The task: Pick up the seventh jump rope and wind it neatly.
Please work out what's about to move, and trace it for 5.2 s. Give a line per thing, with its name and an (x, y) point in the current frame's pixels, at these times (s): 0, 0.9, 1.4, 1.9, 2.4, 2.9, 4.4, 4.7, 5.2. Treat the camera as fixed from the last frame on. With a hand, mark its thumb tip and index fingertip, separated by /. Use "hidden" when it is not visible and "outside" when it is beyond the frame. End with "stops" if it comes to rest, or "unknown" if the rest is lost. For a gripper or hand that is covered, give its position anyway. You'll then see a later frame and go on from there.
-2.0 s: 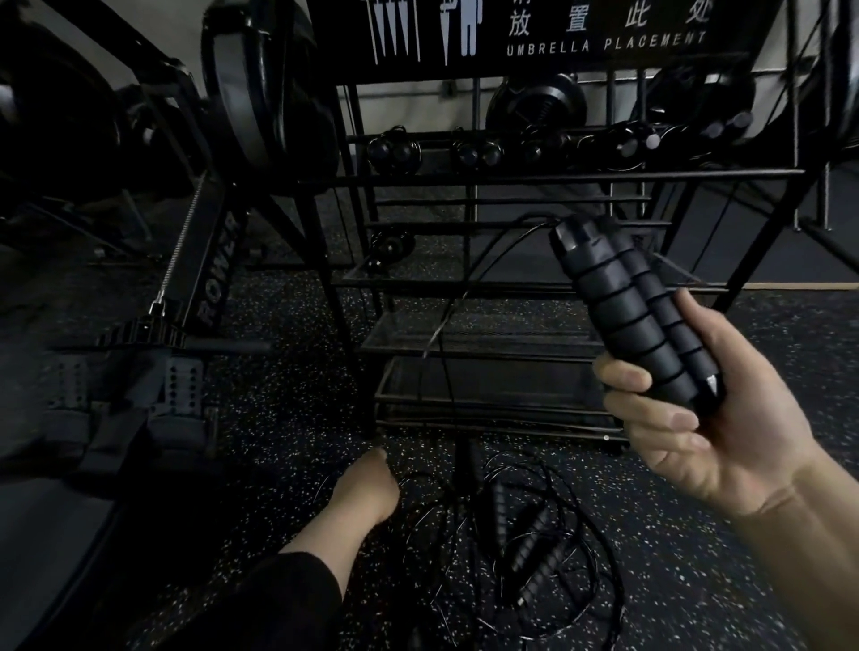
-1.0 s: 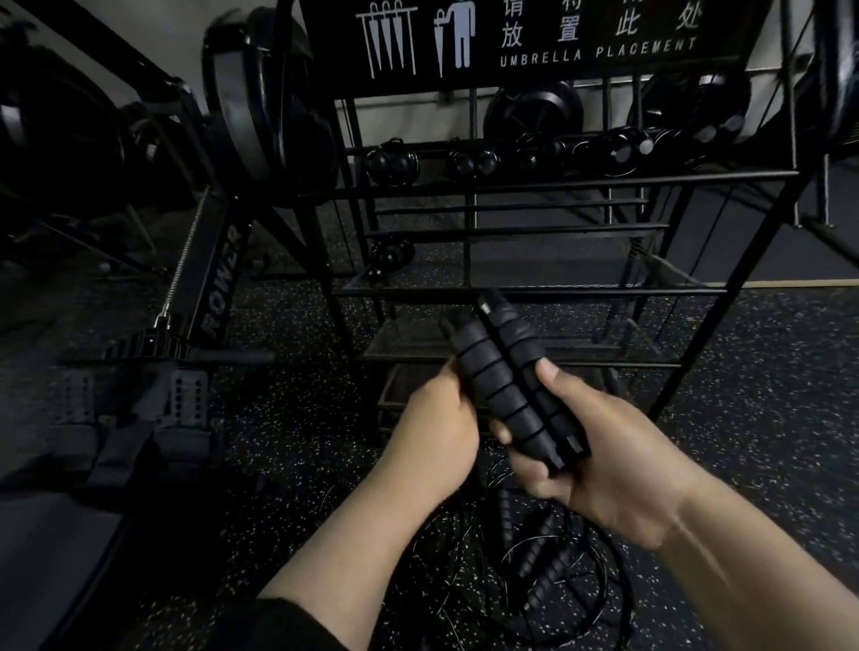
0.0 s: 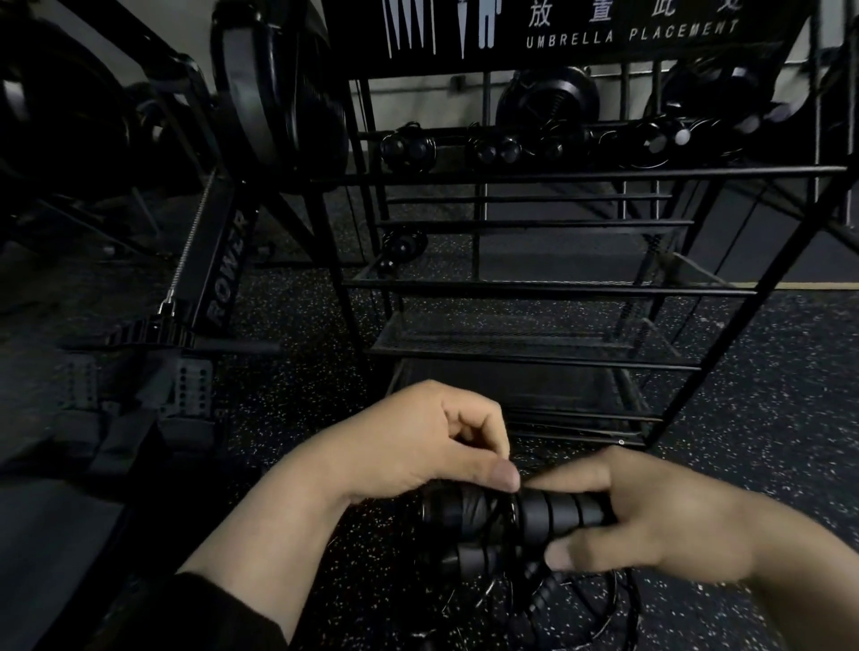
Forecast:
black jump rope with foam handles: (521, 526) (542, 431) (567, 440) (594, 370) (555, 411) (554, 481) (554, 420) (568, 398) (576, 419)
left hand: (530, 489)/(505, 477) (491, 391)/(506, 384) (435, 322)/(451, 370) (483, 358)/(495, 388) (521, 418)/(495, 448) (542, 484)/(513, 444) (531, 422)/(546, 436) (529, 394)/(547, 418) (483, 376)/(428, 277)
right hand: (540, 553)/(502, 523) (576, 445)/(533, 389) (564, 445)/(553, 428) (622, 361)/(571, 362) (553, 433)/(528, 383) (561, 510)/(524, 473) (597, 457)/(554, 368) (571, 414)/(571, 340) (610, 427)/(561, 382)

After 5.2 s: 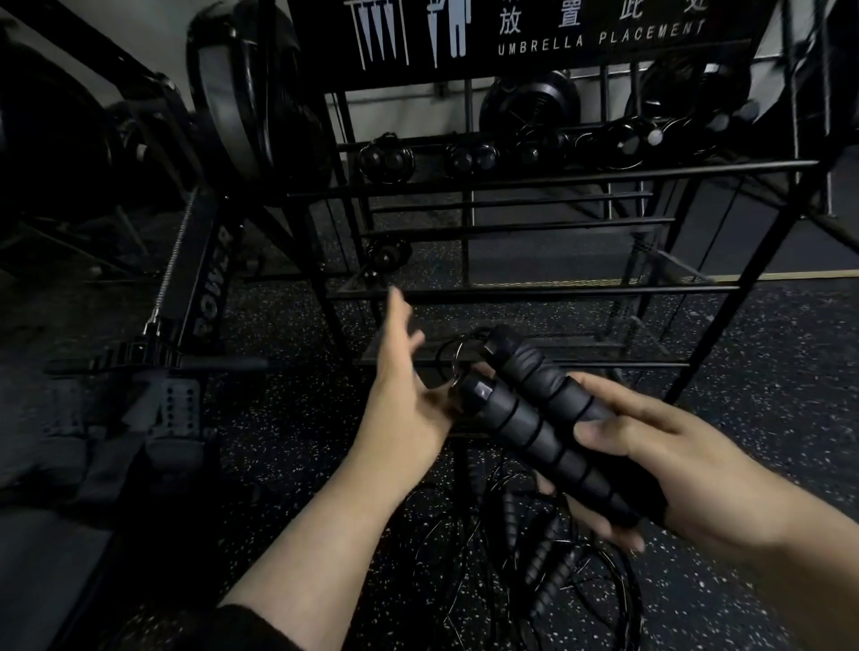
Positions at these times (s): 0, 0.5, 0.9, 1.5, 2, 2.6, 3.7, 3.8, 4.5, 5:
black jump rope with foam handles: (557, 427) (569, 398) (563, 402) (562, 411) (559, 411) (567, 402) (530, 506) (540, 465) (559, 451) (559, 430)
left hand: (465, 385)/(406, 287) (485, 357)/(521, 359) (498, 389)/(522, 402) (443, 332)/(450, 333) (445, 362)/(460, 301) (514, 409)/(527, 414) (544, 440)/(522, 454) (507, 429)/(524, 450) (517, 462)/(504, 481) unknown
right hand: (586, 437)/(537, 392) (584, 426)/(521, 368) (566, 448)/(544, 361) (583, 425)/(552, 379) (569, 423)/(537, 386) (542, 416)/(534, 405) (549, 562)/(520, 512) (563, 511)/(544, 464) (569, 487)/(573, 460) unknown

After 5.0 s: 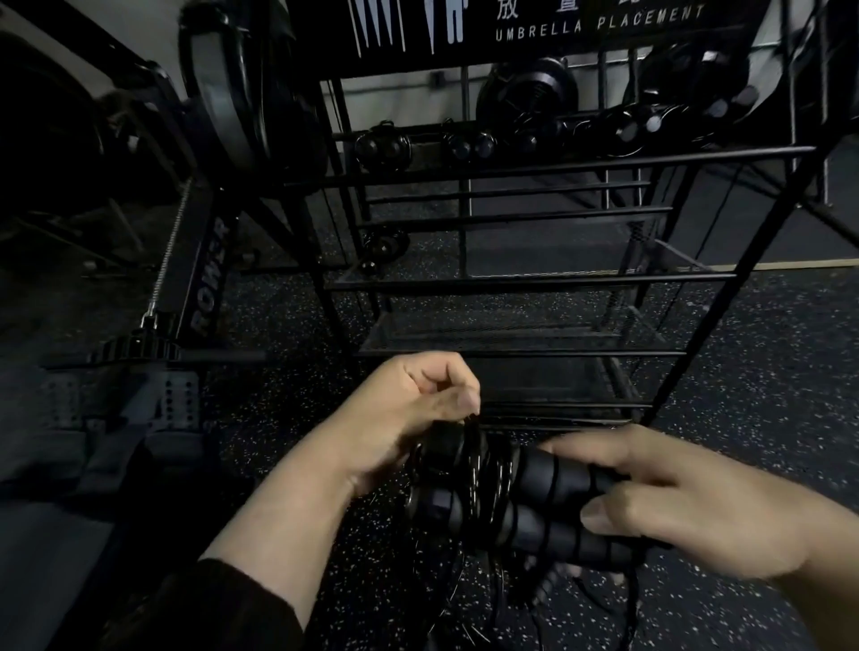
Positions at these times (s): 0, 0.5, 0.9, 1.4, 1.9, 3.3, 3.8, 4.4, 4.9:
black jump rope with foam handles: (558, 416) (557, 395) (557, 377) (544, 487) (508, 499) (503, 520) (507, 394) (519, 349) (549, 390)

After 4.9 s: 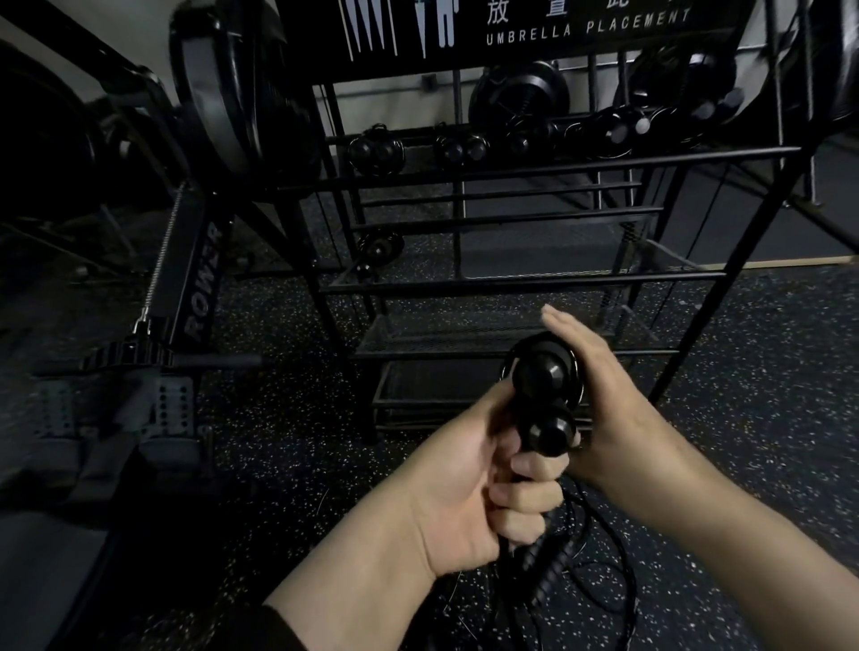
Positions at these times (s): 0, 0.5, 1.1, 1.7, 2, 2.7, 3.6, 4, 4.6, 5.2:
black jump rope with foam handles: (544, 389) (544, 365) (563, 353) (522, 372) (528, 370) (518, 393) (526, 351) (516, 365) (527, 363) (487, 360)
left hand: (539, 364)/(557, 433) (490, 331)/(538, 411) (504, 360)/(495, 392) (497, 348)/(502, 370) (509, 342)/(481, 374) (507, 362)/(510, 359) (483, 337)/(467, 387) (483, 347)/(481, 332) (470, 331)/(467, 358) (493, 343)/(493, 345)
right hand: (544, 454)/(528, 325) (527, 420)/(555, 350) (556, 393)/(546, 364) (539, 369)/(508, 375) (546, 371)/(509, 388) (532, 358)/(481, 418) (522, 399)/(519, 364) (533, 379)/(495, 402) (561, 380)/(499, 406) (520, 385)/(502, 359)

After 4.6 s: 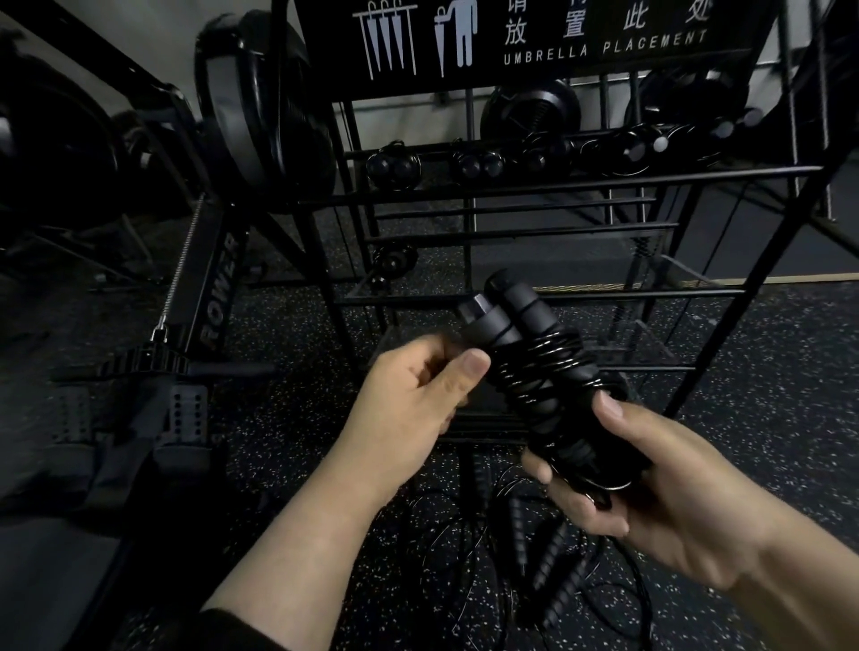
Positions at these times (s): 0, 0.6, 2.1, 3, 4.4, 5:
black jump rope with foam handles: (550, 383) (509, 379) (517, 400) (548, 412) (537, 387) (560, 398)
left hand: (496, 351)/(487, 375) (517, 362)/(514, 363) (523, 368)/(513, 370) (516, 376)/(524, 355) (482, 336)/(466, 383) (495, 352)/(496, 372)
right hand: (586, 401)/(521, 425) (543, 405)/(522, 377) (485, 468)/(507, 372) (554, 414)/(487, 421) (532, 448)/(538, 375) (537, 393)/(509, 391)

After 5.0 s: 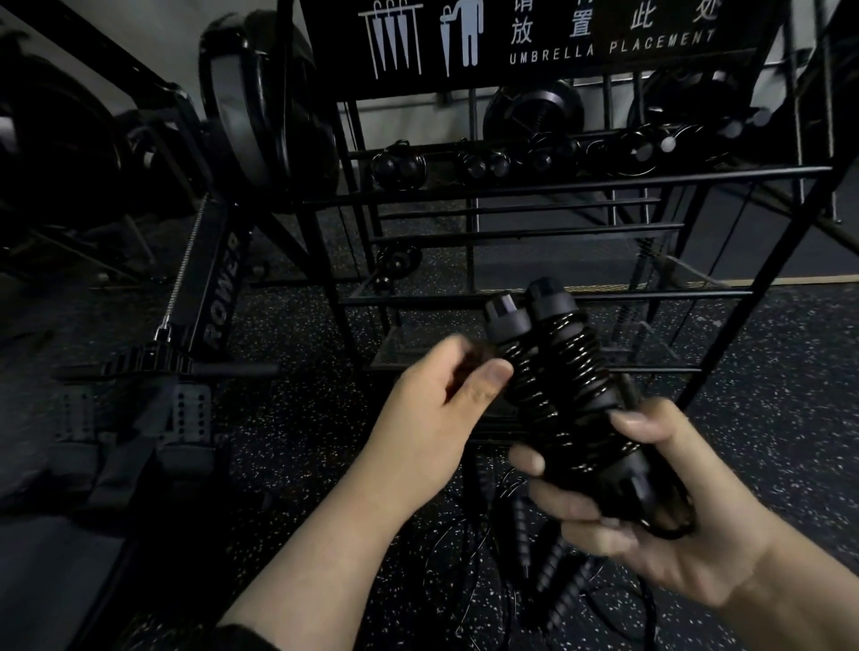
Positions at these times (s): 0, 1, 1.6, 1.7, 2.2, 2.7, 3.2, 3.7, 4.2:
black jump rope with foam handles: (570, 400) (550, 386) (566, 417) (566, 415) (537, 416) (511, 415) (528, 465) (530, 479) (515, 453)
left hand: (505, 353)/(504, 373) (524, 373)/(517, 361) (502, 365)/(506, 332) (506, 365)/(500, 314) (536, 368)/(522, 335) (495, 352)/(505, 327) (539, 403)/(540, 371) (547, 418)/(553, 373) (519, 394)/(526, 360)
right hand: (547, 394)/(519, 393) (530, 427)/(537, 361) (584, 402)/(508, 413) (595, 397)/(508, 413) (565, 423)/(486, 380) (495, 448)/(496, 427) (539, 417)/(541, 347) (533, 435)/(556, 330) (642, 347)/(621, 414)

